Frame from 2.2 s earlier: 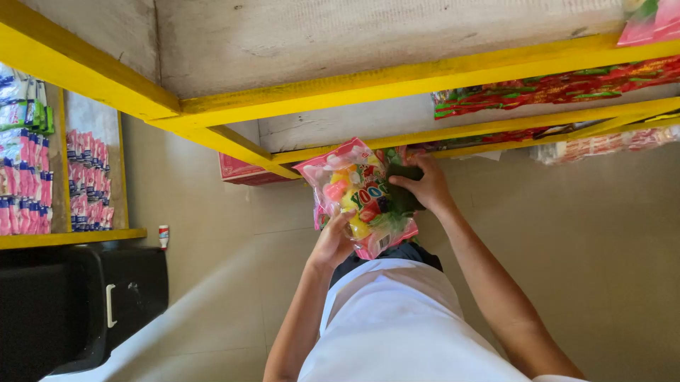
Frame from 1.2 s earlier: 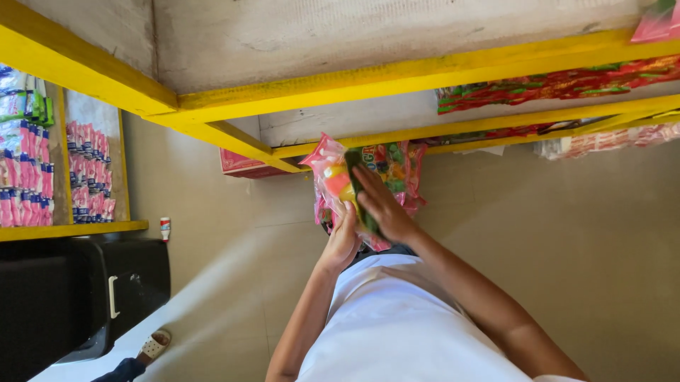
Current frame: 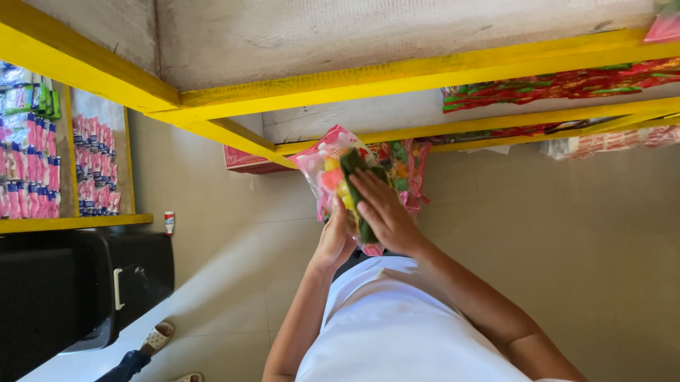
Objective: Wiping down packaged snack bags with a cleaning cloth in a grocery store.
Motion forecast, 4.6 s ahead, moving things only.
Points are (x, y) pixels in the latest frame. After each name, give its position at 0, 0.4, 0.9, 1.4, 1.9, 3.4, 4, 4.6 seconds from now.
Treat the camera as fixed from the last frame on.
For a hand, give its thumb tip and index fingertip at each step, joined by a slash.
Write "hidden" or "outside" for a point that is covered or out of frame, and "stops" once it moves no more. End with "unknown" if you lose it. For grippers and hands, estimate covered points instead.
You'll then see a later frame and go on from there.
pink and clear jelly snack bag: (343, 188) (344, 185) (336, 180) (338, 174) (344, 176) (369, 178) (368, 169) (371, 185)
dark green cleaning cloth: (360, 189) (352, 194) (346, 201) (353, 186) (358, 186) (328, 178) (374, 158) (358, 168)
left hand: (334, 205)/(354, 192) (328, 201)/(355, 192) (307, 192)/(340, 185) (322, 197)/(352, 191) (329, 208)/(349, 202) (350, 190)/(364, 182) (374, 180)/(390, 191) (371, 208)/(371, 228)
right hand: (363, 204)/(350, 174) (356, 221)/(340, 197) (346, 228)/(331, 211) (353, 209)/(339, 183) (356, 213)/(345, 185) (326, 212)/(318, 189) (368, 186)/(362, 155) (362, 166)/(350, 149)

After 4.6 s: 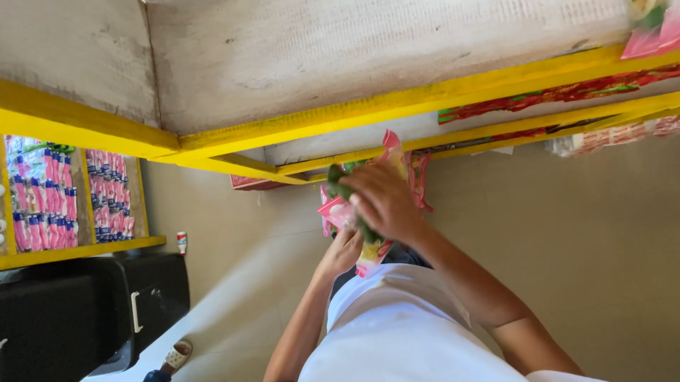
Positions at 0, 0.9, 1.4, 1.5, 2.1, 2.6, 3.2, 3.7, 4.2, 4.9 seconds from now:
pink and clear jelly snack bag: (368, 207) (382, 211) (380, 218) (380, 218) (379, 223) (382, 223) (384, 220) (382, 222) (389, 221) (397, 222)
dark green cleaning cloth: (351, 198) (402, 195) (402, 198) (402, 198) (383, 187) (385, 182) (362, 193) (376, 181) (402, 182) (428, 187)
left hand: (369, 230)/(370, 250) (353, 225)/(368, 214) (348, 216)/(372, 222) (348, 214)/(372, 219) (343, 219)/(372, 220) (345, 212)/(379, 210) (339, 202)/(374, 210) (346, 203)/(381, 208) (351, 204)/(387, 221) (356, 205)/(395, 220)
right hand: (354, 197)/(341, 180) (384, 171)/(397, 178) (383, 172)/(395, 180) (383, 172)/(396, 180) (376, 167)/(375, 152) (385, 170)/(381, 151) (375, 203)/(362, 182) (387, 181)/(375, 165) (406, 167)/(398, 154) (416, 165)/(412, 156)

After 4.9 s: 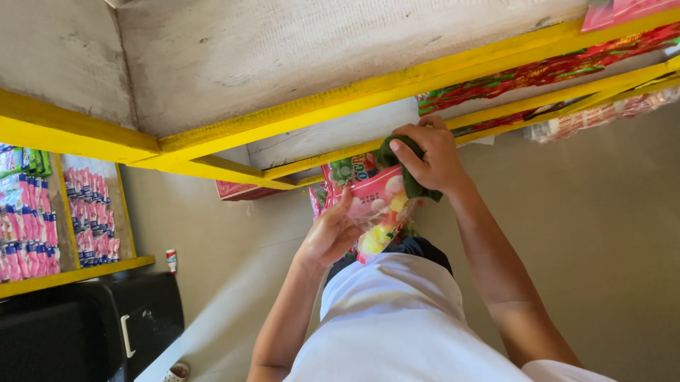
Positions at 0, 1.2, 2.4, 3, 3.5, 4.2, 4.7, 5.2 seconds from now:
pink and clear jelly snack bag: (380, 204) (364, 204) (369, 209) (355, 207) (346, 207) (342, 216) stops
dark green cleaning cloth: (407, 168) (370, 173) (339, 169) (338, 183) (337, 184) (332, 165) (343, 164) (344, 162)
left hand: (338, 190)/(378, 203) (321, 206)/(345, 184) (358, 218)/(363, 208) (348, 221)/(330, 194) (341, 225)/(322, 183) (341, 226)/(313, 174) (345, 228)/(318, 174) (347, 232)/(317, 175)
right hand: (394, 147)/(390, 139) (342, 158)/(358, 156) (316, 155)/(321, 147) (337, 201)/(333, 168) (341, 204)/(330, 177) (334, 172)/(325, 144) (346, 168)/(336, 142) (346, 161)/(339, 137)

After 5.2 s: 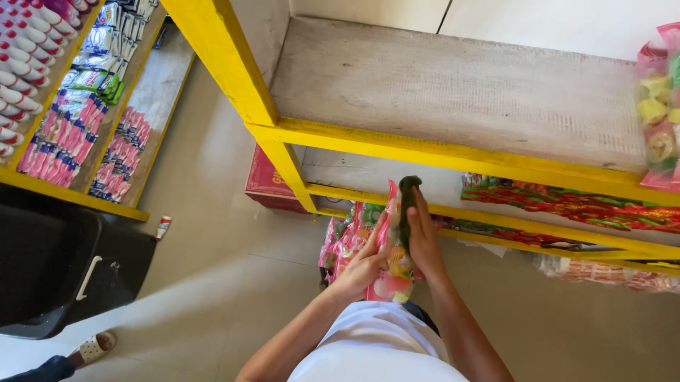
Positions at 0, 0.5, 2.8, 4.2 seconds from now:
pink and clear jelly snack bag: (393, 255) (392, 252) (395, 262) (377, 249)
dark green cleaning cloth: (408, 210) (405, 210) (444, 247) (409, 238)
left hand: (391, 269)/(386, 210) (384, 270)/(377, 214) (262, 244)/(270, 116) (373, 283)/(386, 279)
right hand: (412, 210)/(412, 188) (409, 209)/(408, 187) (430, 249)/(433, 234) (414, 237)/(412, 221)

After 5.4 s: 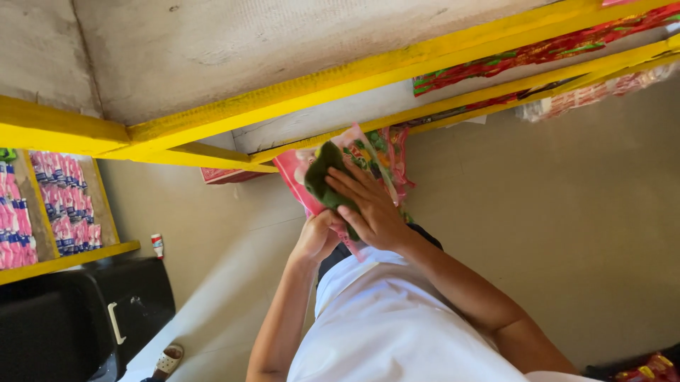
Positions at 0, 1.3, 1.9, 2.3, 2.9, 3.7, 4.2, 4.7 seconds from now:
pink and clear jelly snack bag: (338, 189) (335, 203) (353, 209) (358, 191) (354, 204) (343, 215) (343, 212) (346, 200)
dark green cleaning cloth: (330, 185) (341, 172) (354, 176) (349, 171) (377, 168) (356, 187) (361, 192) (335, 197)
left hand: (334, 230)/(342, 215) (346, 244)/(356, 229) (356, 246)/(366, 246) (350, 203)/(340, 199) (351, 204)/(353, 206) (348, 213)/(350, 207) (347, 232)/(341, 222) (335, 234)/(344, 233)
right hand: (339, 208)/(326, 179) (349, 175)/(336, 152) (338, 169)/(347, 167) (332, 163)/(345, 163) (381, 158)/(365, 149) (372, 173)/(349, 168) (342, 181)/(348, 184) (318, 196)/(325, 191)

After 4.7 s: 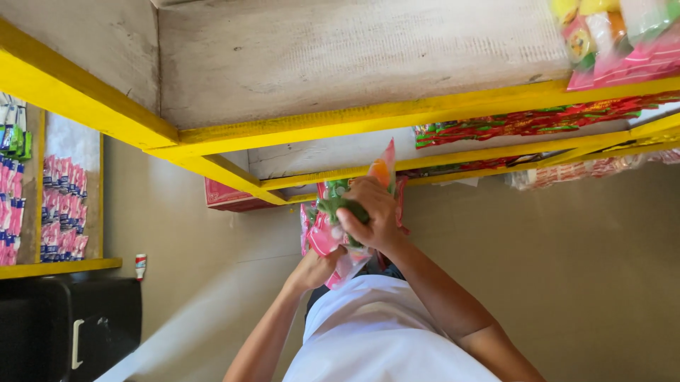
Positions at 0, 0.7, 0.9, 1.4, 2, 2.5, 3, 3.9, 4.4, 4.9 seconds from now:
pink and clear jelly snack bag: (353, 221) (343, 221) (337, 225) (334, 227) (333, 218) (339, 218) (349, 220) (358, 219) (344, 226) (342, 223)
dark green cleaning cloth: (347, 212) (328, 207) (347, 199) (357, 216) (305, 199) (362, 205) (379, 217) (400, 177) (357, 196) (363, 194)
left hand: (337, 254)/(345, 255) (322, 246)/(333, 230) (328, 247)/(335, 224) (320, 230)/(332, 219) (291, 211)/(329, 195) (307, 218)/(346, 203) (325, 220)/(369, 213) (342, 234)/(337, 215) (344, 209)/(341, 206) (333, 217)/(336, 216)
right hand: (334, 209)/(338, 207) (329, 235)/(323, 205) (355, 199)/(345, 177) (361, 222)/(356, 207) (320, 228)/(305, 207) (374, 204)/(361, 204) (377, 190)/(359, 199) (383, 191)/(386, 173) (360, 196)/(351, 187) (372, 194)/(371, 184)

